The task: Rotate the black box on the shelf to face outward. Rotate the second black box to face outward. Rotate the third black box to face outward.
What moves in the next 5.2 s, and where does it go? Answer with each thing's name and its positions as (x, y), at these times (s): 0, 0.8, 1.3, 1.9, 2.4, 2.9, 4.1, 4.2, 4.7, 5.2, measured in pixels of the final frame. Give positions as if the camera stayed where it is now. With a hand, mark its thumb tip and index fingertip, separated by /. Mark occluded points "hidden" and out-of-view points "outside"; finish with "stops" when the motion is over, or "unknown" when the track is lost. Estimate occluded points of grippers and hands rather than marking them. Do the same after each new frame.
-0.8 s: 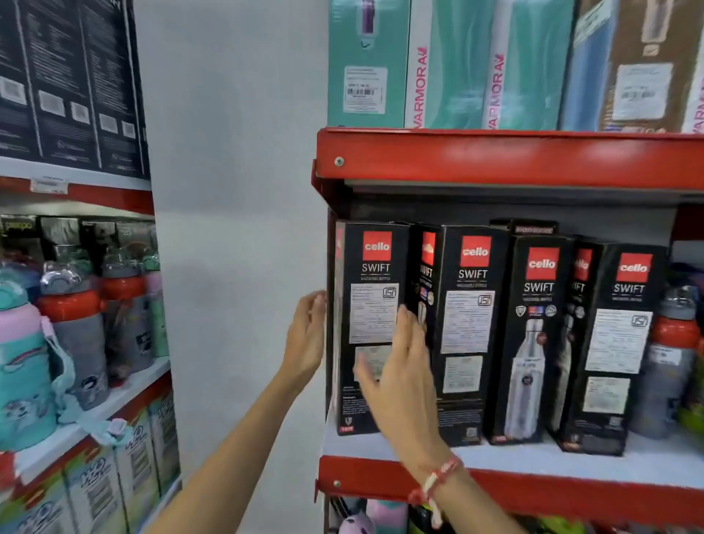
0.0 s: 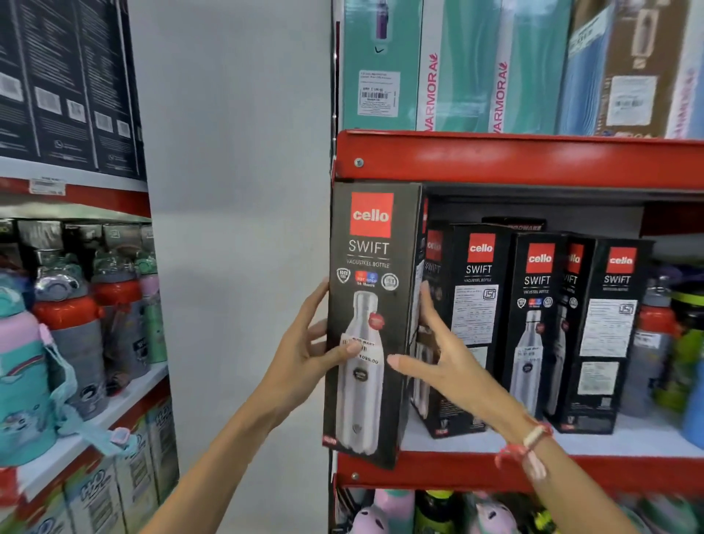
black Cello Swift bottle box: (468, 328) (468, 328) (469, 329) (491, 317) (458, 320) stops
smaller black Cello Swift bottle box: (603, 335) (603, 335) (603, 335) (603, 335) (603, 335) (600, 332) (592, 330) (584, 331) (611, 331) (604, 329)
left hand: (357, 344)/(334, 279) (376, 335)/(346, 290) (417, 336)/(395, 295) (498, 351)/(453, 287) (458, 337)/(419, 298) (512, 331)/(501, 307) (605, 352)/(573, 294) (595, 353)/(567, 298) (551, 355)/(550, 335) (383, 376)/(350, 341)
right hand: (384, 358)/(420, 279) (417, 322)/(429, 297) (438, 345)/(515, 286) (506, 351)/(523, 272) (469, 331)/(490, 277) (567, 337)/(643, 310) (629, 346)/(616, 293) (619, 345)/(610, 295) (619, 309)/(646, 267) (404, 390)/(416, 356)

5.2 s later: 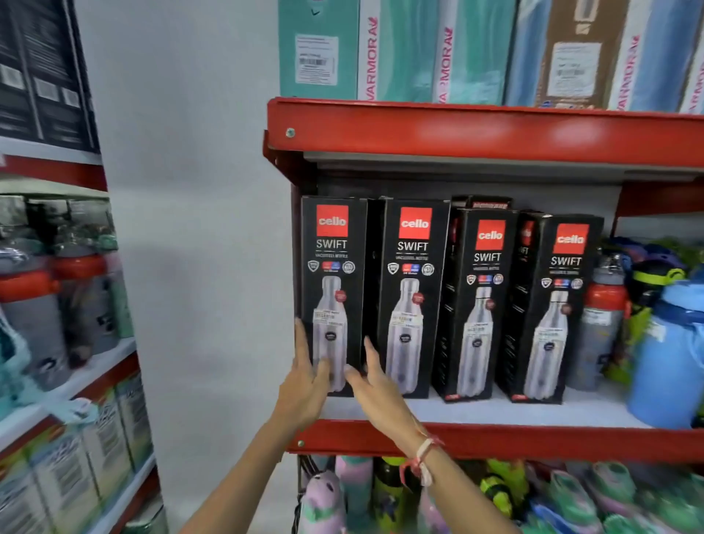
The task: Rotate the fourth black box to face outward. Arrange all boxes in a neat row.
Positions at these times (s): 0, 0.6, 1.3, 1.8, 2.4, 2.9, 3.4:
black Cello Swift bottle box: (332, 295) (341, 311) stops
black Cello Swift bottle box: (409, 297) (409, 297) (410, 298) (424, 308) stops
smaller black Cello Swift bottle box: (479, 305) (479, 305) (479, 305) (479, 305) (479, 305) (485, 309) (497, 317)
left hand: (329, 350)/(300, 316) (296, 387)/(303, 338) (426, 371)/(385, 344) (417, 389)/(384, 357) (505, 393)/(481, 361) (495, 369)/(461, 350) (518, 399)/(472, 370)
right hand: (348, 363)/(366, 331) (354, 387)/(376, 337) (430, 359)/(438, 342) (452, 382)/(453, 349) (510, 364)/(505, 349) (525, 363)/(516, 338) (553, 389)/(530, 359)

